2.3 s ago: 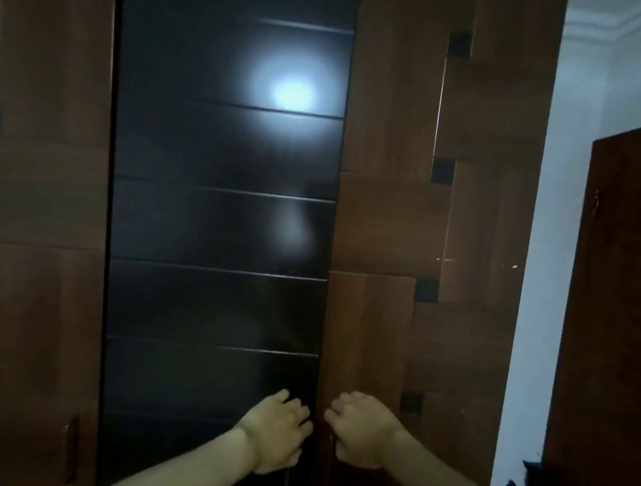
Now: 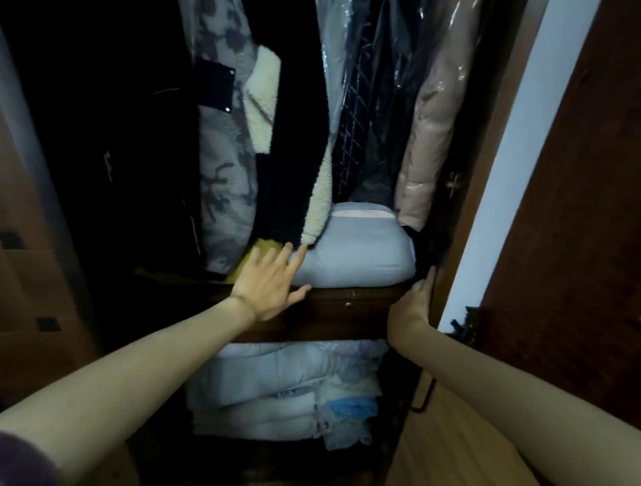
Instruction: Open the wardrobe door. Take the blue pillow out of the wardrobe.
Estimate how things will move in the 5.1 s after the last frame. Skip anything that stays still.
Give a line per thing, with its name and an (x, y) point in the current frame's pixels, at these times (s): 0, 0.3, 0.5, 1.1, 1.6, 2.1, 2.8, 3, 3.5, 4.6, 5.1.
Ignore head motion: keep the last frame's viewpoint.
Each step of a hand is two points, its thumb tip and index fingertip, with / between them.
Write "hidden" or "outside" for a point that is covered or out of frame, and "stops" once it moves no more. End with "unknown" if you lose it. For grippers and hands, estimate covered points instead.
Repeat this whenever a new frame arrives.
black wardrobe door: (65, 190) (65, 190) (65, 190) (65, 190) outside (66, 209) hidden hidden hidden outside outside
brown wooden wardrobe door: hidden (521, 196) (483, 203) (483, 203) (483, 203) (483, 203) (483, 203) (483, 203) (483, 203) (483, 203) hidden
blue-edged pillow with woven beige face: (356, 246) (356, 246) (356, 246) (356, 246) (356, 246) (356, 246) (355, 238) (354, 241) (357, 249) (267, 271) outside
left hand: (309, 284)/(302, 241) (306, 266)/(300, 225) (297, 241)/(289, 203) (218, 275)/(219, 245) (103, 331)/(108, 282) (133, 319)/(130, 289) (359, 245)/(341, 207) (358, 247)/(342, 214) (360, 257)/(346, 236) (296, 228)/(246, 201) outside

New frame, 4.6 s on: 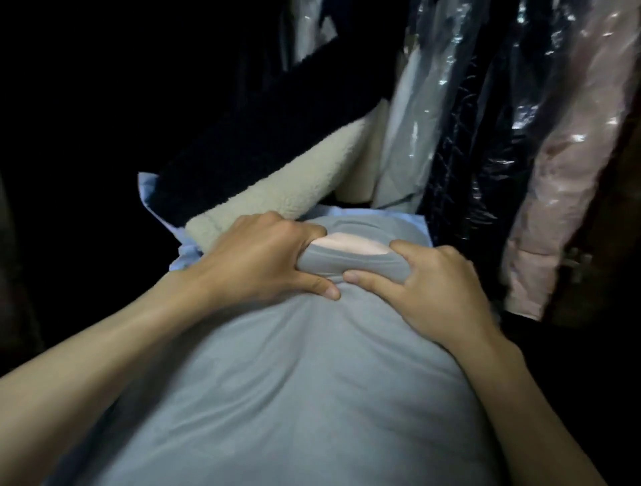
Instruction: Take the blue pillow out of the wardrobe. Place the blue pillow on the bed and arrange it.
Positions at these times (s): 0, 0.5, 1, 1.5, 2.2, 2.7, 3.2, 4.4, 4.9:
blue-edged pillow with woven beige face: (306, 336) outside hidden hidden hidden hidden hidden hidden hidden
left hand: (346, 295)/(303, 258) outside unknown
right hand: (349, 275)/(395, 278) outside/(84, 410) unknown

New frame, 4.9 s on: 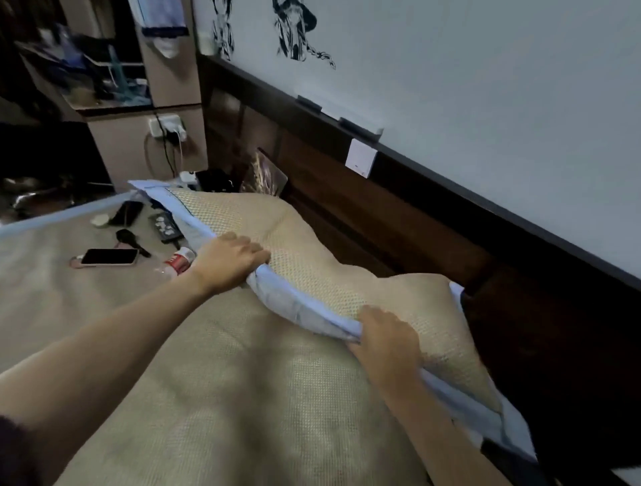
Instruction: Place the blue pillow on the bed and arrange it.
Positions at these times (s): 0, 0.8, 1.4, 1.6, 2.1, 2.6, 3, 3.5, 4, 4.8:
blue-edged pillow with woven beige face: (325, 291) (305, 348) (305, 348) (305, 348) (298, 339) (286, 360) (279, 354) (280, 362) (281, 357) (302, 320)
left hand: (242, 267)/(252, 263) (261, 339)/(267, 304) (296, 335)/(293, 300) (346, 298)/(346, 273) (314, 281)/(313, 261) (304, 283)/(305, 269) (254, 265)/(252, 256) (281, 291)/(281, 275) (258, 261)/(249, 267) (342, 364)/(337, 340)
right hand: (349, 343)/(362, 332) (325, 370)/(344, 341) (335, 348)/(349, 322) (375, 333)/(392, 316) (342, 314)/(361, 300) (347, 339)/(372, 333) (358, 343)/(385, 342) (376, 352)/(406, 348) (396, 342)/(423, 351) (376, 392)/(390, 375)

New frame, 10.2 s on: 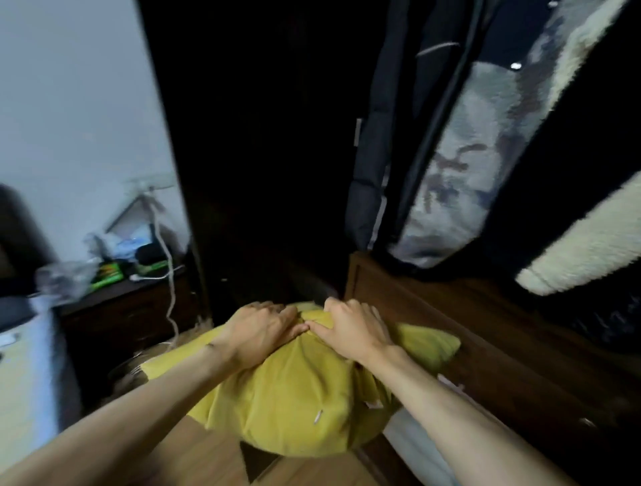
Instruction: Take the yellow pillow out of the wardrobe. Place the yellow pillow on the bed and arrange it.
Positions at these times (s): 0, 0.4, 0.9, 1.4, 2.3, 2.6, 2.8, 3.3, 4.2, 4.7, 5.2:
yellow pillow: (301, 376) (41, 483) outside outside outside outside outside outside outside outside outside
left hand: (307, 330)/(292, 321) (37, 386)/(18, 399) outside outside outside outside outside outside outside outside outside
right hand: (305, 321)/(327, 317) (59, 377)/(125, 389) outside outside outside outside outside outside outside outside outside

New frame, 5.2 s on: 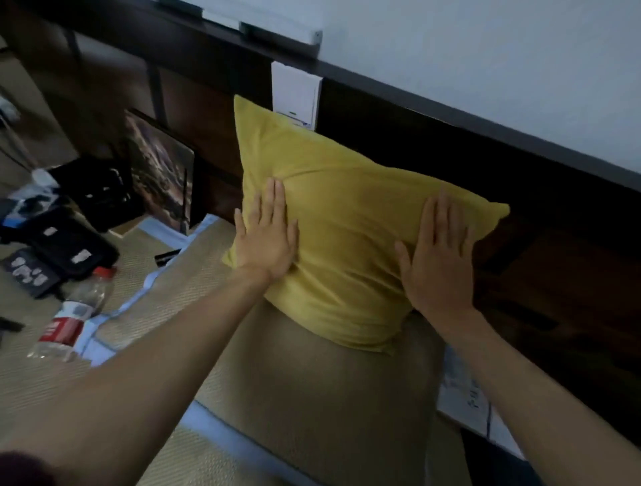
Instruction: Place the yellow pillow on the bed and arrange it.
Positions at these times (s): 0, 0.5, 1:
yellow pillow: (346, 230) (355, 235) (367, 232)
left hand: (295, 217)/(279, 183) (248, 284)/(243, 248) (326, 227)/(353, 184)
right hand: (399, 242)/(433, 204) (367, 346)/(350, 298) (373, 286)/(400, 235)

